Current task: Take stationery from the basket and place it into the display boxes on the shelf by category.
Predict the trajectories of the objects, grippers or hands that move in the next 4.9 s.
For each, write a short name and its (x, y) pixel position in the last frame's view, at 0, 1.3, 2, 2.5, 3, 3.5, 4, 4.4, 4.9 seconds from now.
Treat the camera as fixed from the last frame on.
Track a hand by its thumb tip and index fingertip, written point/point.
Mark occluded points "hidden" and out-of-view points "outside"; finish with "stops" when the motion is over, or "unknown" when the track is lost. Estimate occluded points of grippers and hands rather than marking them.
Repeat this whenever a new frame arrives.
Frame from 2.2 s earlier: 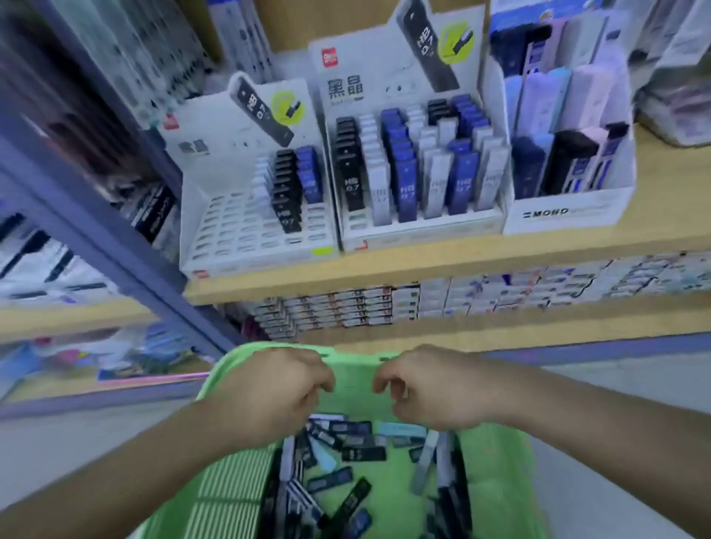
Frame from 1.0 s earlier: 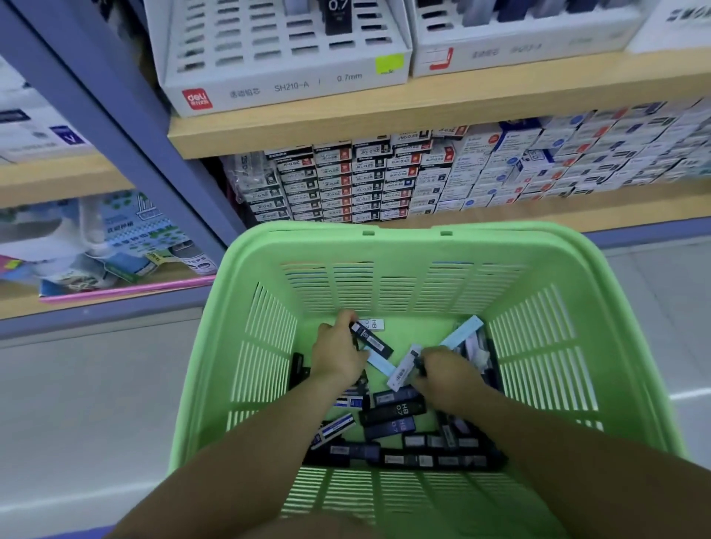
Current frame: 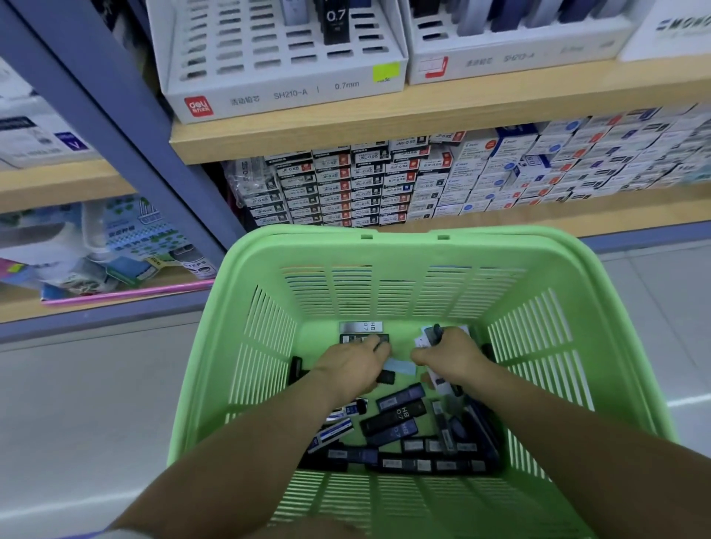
black HB 0.7 lead case: hidden (305, 229) (375, 96) outside outside outside (334, 2) outside outside
black HB 0.7 lead case: hidden (361, 282) (519, 86) (530, 73) (507, 83) (514, 78) (518, 73) (518, 58) (506, 26)
lavender MONO lead case: hidden (305, 178) outside outside outside outside outside outside outside
light blue MONO lead case: hidden (356, 176) outside outside outside outside outside outside outside
black HB 0.7 lead case: hidden (385, 329) (586, 138) (576, 113) (549, 124) (559, 115) (565, 113) (566, 108) (559, 102)
dark blue HB 0.7 lead case: hidden (414, 216) outside outside outside outside outside outside outside
left hand: (372, 376)/(381, 347) (288, 85)/(324, 109) outside outside outside outside outside outside (526, 63)/outside
right hand: (413, 359)/(433, 359) (315, 221)/(307, 226) (414, 72)/(443, 27) (453, 32)/(450, 21) (436, 40)/(433, 46) (452, 34)/(429, 70) (465, 23)/(426, 53) outside/(430, 29) outside

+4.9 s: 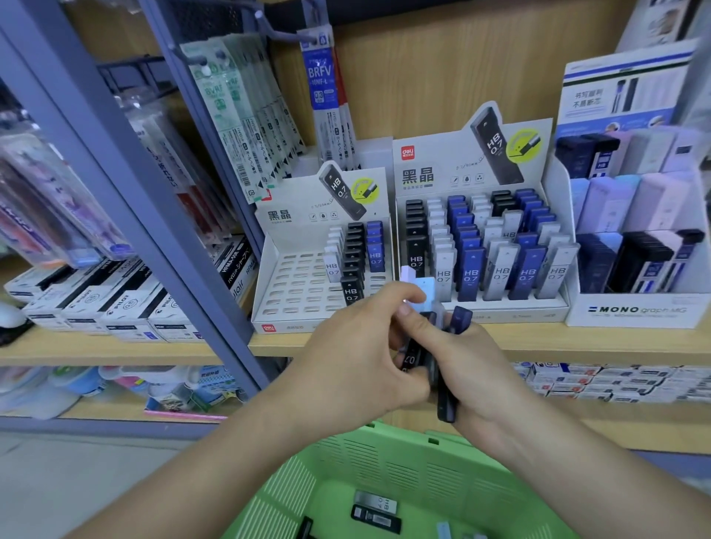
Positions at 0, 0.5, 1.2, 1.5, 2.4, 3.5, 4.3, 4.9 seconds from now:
black HB 0.7 lead case: (416, 348) (432, 325) (303, 236) (315, 241) (319, 240) hidden (319, 232) (319, 232)
lavender MONO lead case: (408, 276) (443, 262) (416, 291) (413, 296) (399, 309) (421, 280) (558, 213) (628, 190)
light blue MONO lead case: (423, 295) (462, 271) (432, 303) (428, 309) (413, 317) (474, 272) (642, 228) outside
lavender MONO lead case: hidden hidden (433, 368) (429, 372) (418, 381) (466, 334) (624, 300) outside
black HB 0.7 lead case: (447, 398) (453, 380) (465, 389) (461, 392) (449, 396) (498, 358) (670, 326) outside
dark blue HB 0.7 lead case: (459, 322) (493, 305) (474, 309) (470, 313) (452, 320) hidden outside outside
translucent grey HB 0.7 lead case: hidden (474, 293) (450, 304) (445, 310) (428, 317) hidden hidden hidden
left hand: (428, 369)/(435, 300) (445, 351)/(418, 335) (286, 222)/(292, 210) (300, 226)/(310, 215) (310, 224)/(322, 216) (411, 273)/(401, 268) (583, 223)/(612, 197) (616, 163)/(639, 149)
right hand: (389, 310)/(385, 323) (422, 279)/(424, 299) (402, 310)/(400, 312) (398, 315)/(395, 318) (388, 330)/(380, 333) (438, 280)/(435, 276) (597, 237)/(586, 229) outside

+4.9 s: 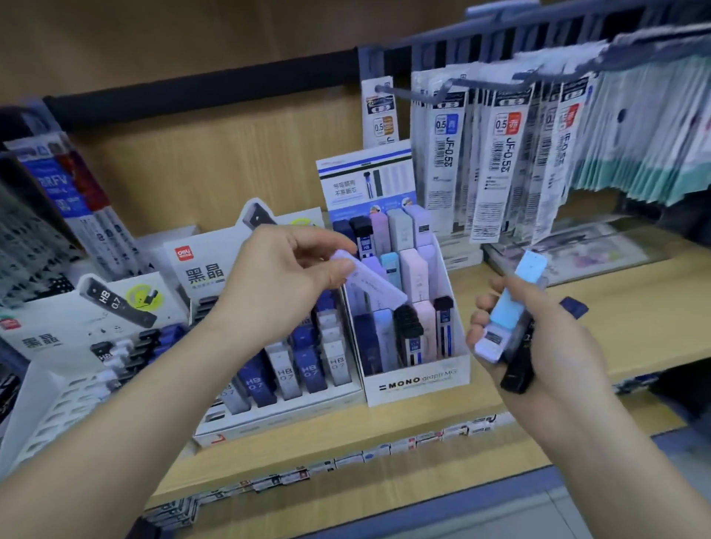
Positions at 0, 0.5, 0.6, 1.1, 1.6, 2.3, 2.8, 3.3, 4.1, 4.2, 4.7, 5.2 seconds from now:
lavender MONO lead case: (370, 280) (427, 244) (428, 249) (433, 265) (435, 265) stops
light blue MONO lead case: (518, 291) (527, 293) (527, 294) (519, 294) (492, 269) (402, 298) (385, 254) (393, 272) (400, 271) (401, 270) (407, 269) (407, 269)
lavender MONO lead case: (493, 341) (501, 337) (500, 339) (493, 339) (479, 343) (458, 339) (481, 336) (477, 332) (469, 308) (469, 299) (425, 323) (426, 302)
black HB 0.7 lead case: (520, 365) (525, 355) (525, 356) (516, 358) (504, 362) (493, 385) (505, 372) (501, 368) (485, 363) (477, 365) (488, 382) (490, 381)
dark blue HB 0.7 lead case: (571, 309) (576, 313) (575, 315) (565, 316) (538, 305) (507, 311) (532, 313) (531, 311) (523, 312) stops
translucent grey HB 0.7 lead case: hidden hidden hidden hidden hidden (474, 306) (487, 307) (499, 307) (493, 295) (490, 293) (479, 319) (483, 318)
left hand: (347, 260)/(357, 249) (418, 215)/(429, 202) (423, 221)/(432, 207) (433, 244)/(430, 235) (511, 293)/(487, 280) (366, 294)/(403, 270) (367, 242)/(380, 229) (407, 249)/(395, 235) (429, 243)/(423, 253) (487, 304)/(458, 292) (423, 345)/(428, 313) (391, 276)/(406, 273)
right hand: (495, 277)/(481, 283) (508, 290)/(499, 286) (507, 291)/(499, 289) (499, 288)/(492, 287) (485, 270)/(445, 278) (418, 319)/(421, 307) (464, 294)/(458, 305) (465, 310)/(451, 301) (466, 284)/(458, 297) (458, 283)/(453, 300) (437, 309)/(444, 299) (445, 297)/(448, 308)

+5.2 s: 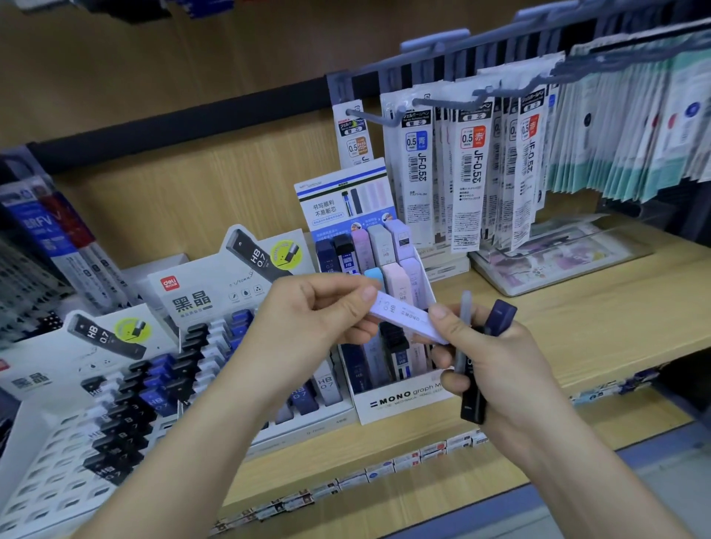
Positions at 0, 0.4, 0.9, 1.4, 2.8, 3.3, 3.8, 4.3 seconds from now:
lavender MONO lead case: (404, 316) (405, 251) (422, 282) (421, 288) (408, 287) (408, 287) hidden hidden
black HB 0.7 lead case: (474, 391) (495, 378) (488, 372) (482, 363) outside (27, 408) (71, 412) hidden
dark blue HB 0.7 lead case: (499, 319) (529, 321) (526, 323) hidden (204, 483) (152, 513) (140, 530) (120, 532)
translucent grey HB 0.7 lead case: (463, 328) (493, 330) (489, 328) (481, 328) (184, 481) (148, 507) (133, 531) (104, 533)
left hand: (368, 292)/(383, 288) (388, 226)/(401, 219) (416, 260)/(422, 251) (431, 246)/(419, 250) (117, 527)/(127, 500) outside/(27, 374) (46, 399)/(80, 372) (62, 392)/(82, 386)
right hand: (425, 310)/(429, 320) (473, 293)/(462, 308) (469, 298)/(460, 312) (485, 285)/(454, 294) outside/(157, 529) (116, 516)/(113, 492) outside/(91, 516) outside/(68, 528)

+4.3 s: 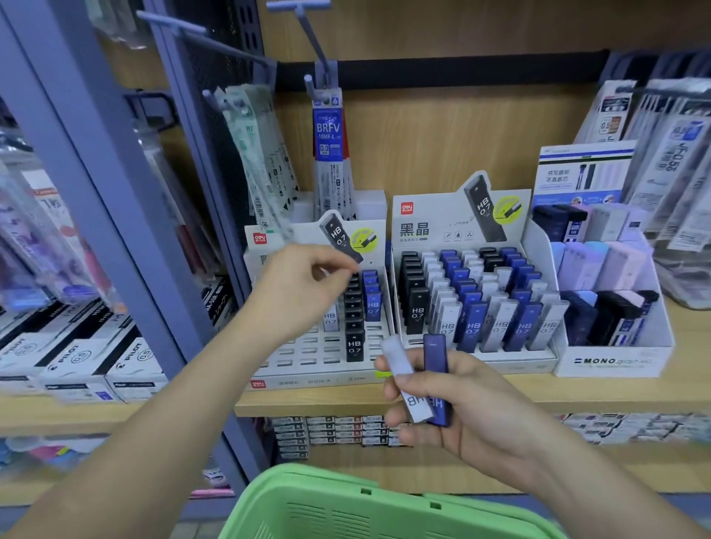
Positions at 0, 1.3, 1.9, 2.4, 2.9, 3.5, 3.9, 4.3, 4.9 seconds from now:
dark blue HB 0.7 lead case: (437, 380) (387, 288) (375, 310) stops
translucent grey HB 0.7 lead case: (407, 380) (469, 335) (475, 334) (460, 330) (456, 318) (334, 284) (323, 320) (324, 321) (328, 323)
left hand: (344, 269)/(357, 269) (372, 275)/(391, 260) (380, 293)/(387, 282) (375, 294)/(388, 289) (457, 319)/(474, 285) (341, 267)/(337, 248) (326, 315)/(327, 300) (326, 320)/(330, 307) (321, 311)/(338, 299)
right hand: (387, 381)/(371, 369) (434, 325)/(428, 321) (456, 333)/(439, 326) (456, 339)/(445, 326) (464, 321)/(466, 291) (393, 379)/(371, 347) (405, 404)/(383, 361) (395, 388)/(386, 365) (391, 381)/(392, 377)

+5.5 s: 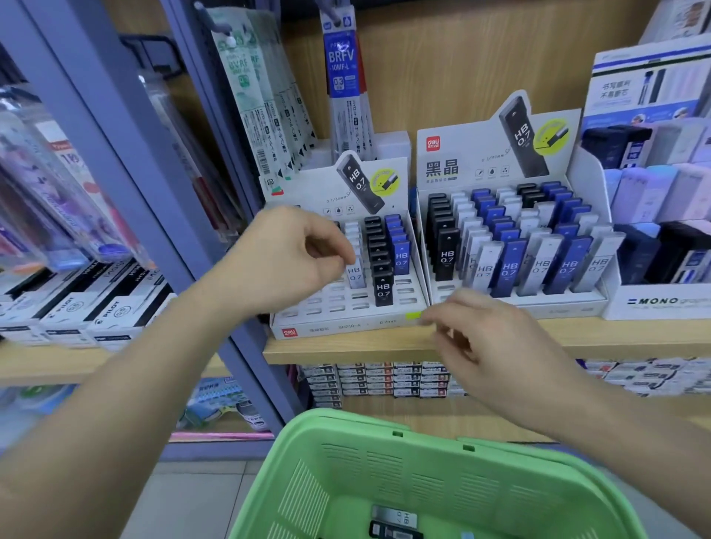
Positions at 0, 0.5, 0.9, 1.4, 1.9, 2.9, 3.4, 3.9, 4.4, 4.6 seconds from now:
bunch of assorted lead cases: hidden hidden hidden hidden hidden outside outside (409, 516) (494, 428) (503, 423)
dark blue HB 0.7 lead case: hidden hidden hidden hidden hidden outside outside outside (408, 525) (381, 448)
translucent grey lead case: hidden hidden hidden hidden hidden outside (318, 450) (345, 456) (365, 485) (344, 426)
right hand: (435, 336)/(418, 329) outside outside outside outside (398, 511)/(384, 537) (382, 519)/(374, 520) (371, 505)/(376, 494) (464, 416)/(454, 401) (464, 423)/(461, 410)

